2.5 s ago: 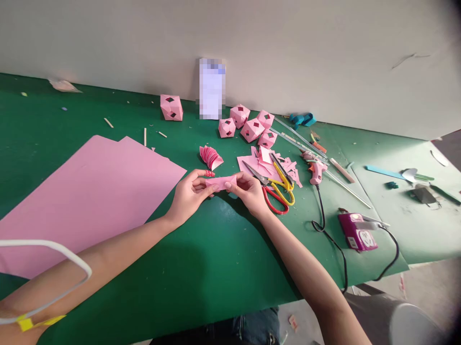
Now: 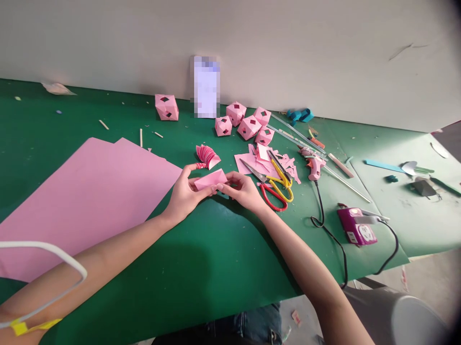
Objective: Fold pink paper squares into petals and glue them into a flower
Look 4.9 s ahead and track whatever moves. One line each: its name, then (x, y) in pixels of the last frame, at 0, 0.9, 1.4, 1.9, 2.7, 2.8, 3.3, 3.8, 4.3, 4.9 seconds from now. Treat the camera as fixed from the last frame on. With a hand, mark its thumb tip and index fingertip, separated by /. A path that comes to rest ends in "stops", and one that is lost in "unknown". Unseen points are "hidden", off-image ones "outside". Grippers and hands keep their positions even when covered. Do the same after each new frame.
small creased pink paper square: (211, 180) (212, 179) (214, 179) (218, 177) (220, 177) (219, 179) (217, 182) (216, 180) (221, 185) (215, 180)
left hand: (220, 186)/(204, 167) (218, 184)/(203, 168) (219, 183)/(202, 169) (222, 186)/(205, 171) (220, 185)/(206, 170) (219, 186)/(207, 170) (219, 189)/(209, 174) (217, 187)/(206, 170) (213, 188)/(203, 172) (213, 178)/(207, 169)
right hand: (213, 188)/(219, 184) (222, 176)/(223, 189) (218, 181)/(224, 187) (217, 182)/(221, 185) (217, 184)/(219, 185) (216, 185)/(218, 185) (227, 183)/(229, 184) (220, 183)/(227, 190) (224, 191)/(238, 200) (225, 186)/(220, 184)

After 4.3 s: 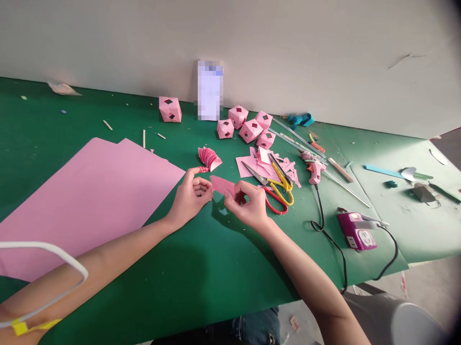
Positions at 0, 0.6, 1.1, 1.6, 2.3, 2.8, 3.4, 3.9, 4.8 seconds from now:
small creased pink paper square: (223, 187) (216, 182) (215, 181) (211, 183) (213, 184) (213, 184) (215, 191) (218, 196) (210, 189)
left hand: (215, 190)/(204, 173) (215, 180)/(209, 171) (215, 179)/(207, 169) (222, 188)/(208, 170) (219, 183)/(210, 166) (215, 182)/(206, 169) (222, 189)/(209, 171) (224, 193)/(212, 174) (215, 183)/(205, 168)
right hand: (226, 193)/(239, 202) (226, 188)/(221, 186) (213, 192)/(217, 192) (209, 196)/(214, 196) (219, 187)/(220, 185) (224, 185)/(228, 176) (226, 179)/(229, 189) (215, 187)/(222, 194) (264, 197)/(264, 182)

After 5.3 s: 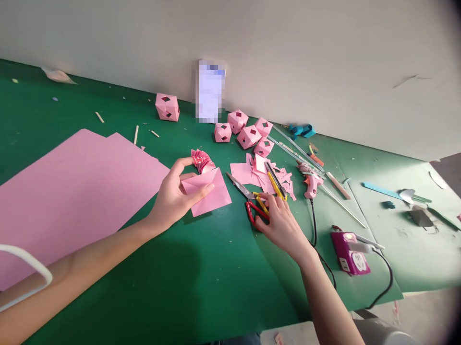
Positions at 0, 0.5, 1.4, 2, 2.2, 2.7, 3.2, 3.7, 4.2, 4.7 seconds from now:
small creased pink paper square: (207, 192) (212, 172) (221, 184) (220, 186) (221, 187) (221, 187) (221, 187) (221, 187) (218, 182) (208, 185)
red and yellow handled scissors: (251, 199) (261, 199) (251, 217) (249, 215) (249, 215) (248, 214) (247, 213) (247, 212) (254, 193) (252, 187)
left hand: (214, 183)/(202, 162) (222, 171)/(202, 123) (231, 179)/(218, 140) (228, 180)/(219, 143) (229, 181)/(222, 143) (227, 182)/(223, 144) (228, 182)/(222, 144) (228, 181)/(222, 144) (226, 177)/(218, 142) (216, 185)/(207, 162)
right hand: (257, 212)/(257, 196) (255, 233)/(247, 191) (246, 221)/(236, 223) (243, 219)/(237, 223) (243, 219)/(237, 223) (238, 221)/(228, 216) (239, 220)/(226, 215) (239, 219)/(225, 214) (241, 189)/(250, 189) (245, 183)/(246, 176)

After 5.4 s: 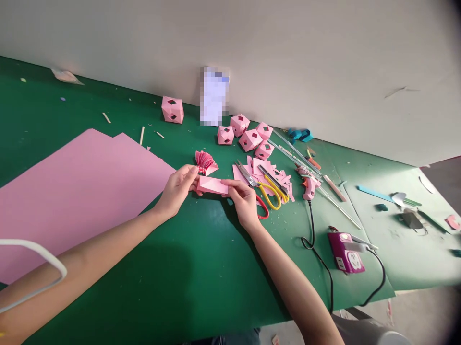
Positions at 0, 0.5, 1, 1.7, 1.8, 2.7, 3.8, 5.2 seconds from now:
left hand: (200, 165)/(201, 176) (215, 189)/(207, 173) (215, 188)/(204, 171) (210, 176)/(199, 162) (212, 179)/(200, 163) (215, 185)/(205, 166) (208, 178)/(201, 168) (220, 197)/(213, 175)
right hand: (228, 187)/(222, 188) (214, 187)/(215, 192) (223, 181)/(220, 189) (209, 195)/(211, 182) (208, 194)/(212, 181) (211, 187)/(211, 195) (210, 198)/(210, 193) (214, 190)/(218, 192)

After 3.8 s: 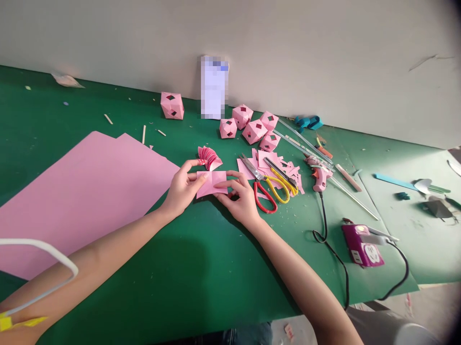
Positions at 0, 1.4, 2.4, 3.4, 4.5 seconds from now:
left hand: (212, 173)/(205, 164) (226, 193)/(217, 171) (221, 191)/(211, 167) (222, 186)/(210, 168) (221, 186)/(209, 168)
right hand: (215, 194)/(215, 189) (219, 185)/(223, 187) (214, 190)/(222, 192) (223, 183)/(225, 189) (226, 178)/(227, 186)

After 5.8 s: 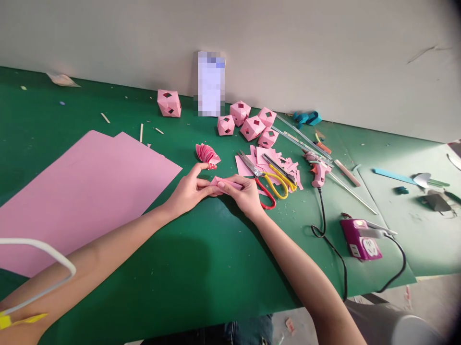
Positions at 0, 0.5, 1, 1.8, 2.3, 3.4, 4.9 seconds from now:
small creased pink paper square: (223, 185) (217, 173) (217, 182) (218, 179) (229, 171) (215, 177) (211, 185)
left hand: (223, 186)/(214, 171) (216, 175)/(204, 162) (217, 187)/(210, 170) (214, 187)/(207, 168) (214, 179)/(204, 166) (218, 179)/(209, 166) (213, 185)/(210, 170)
right hand: (216, 183)/(217, 185) (220, 181)/(224, 184) (219, 187)/(225, 189) (222, 179)/(228, 193) (234, 172)/(231, 180) (214, 190)/(222, 176) (223, 178)/(222, 181)

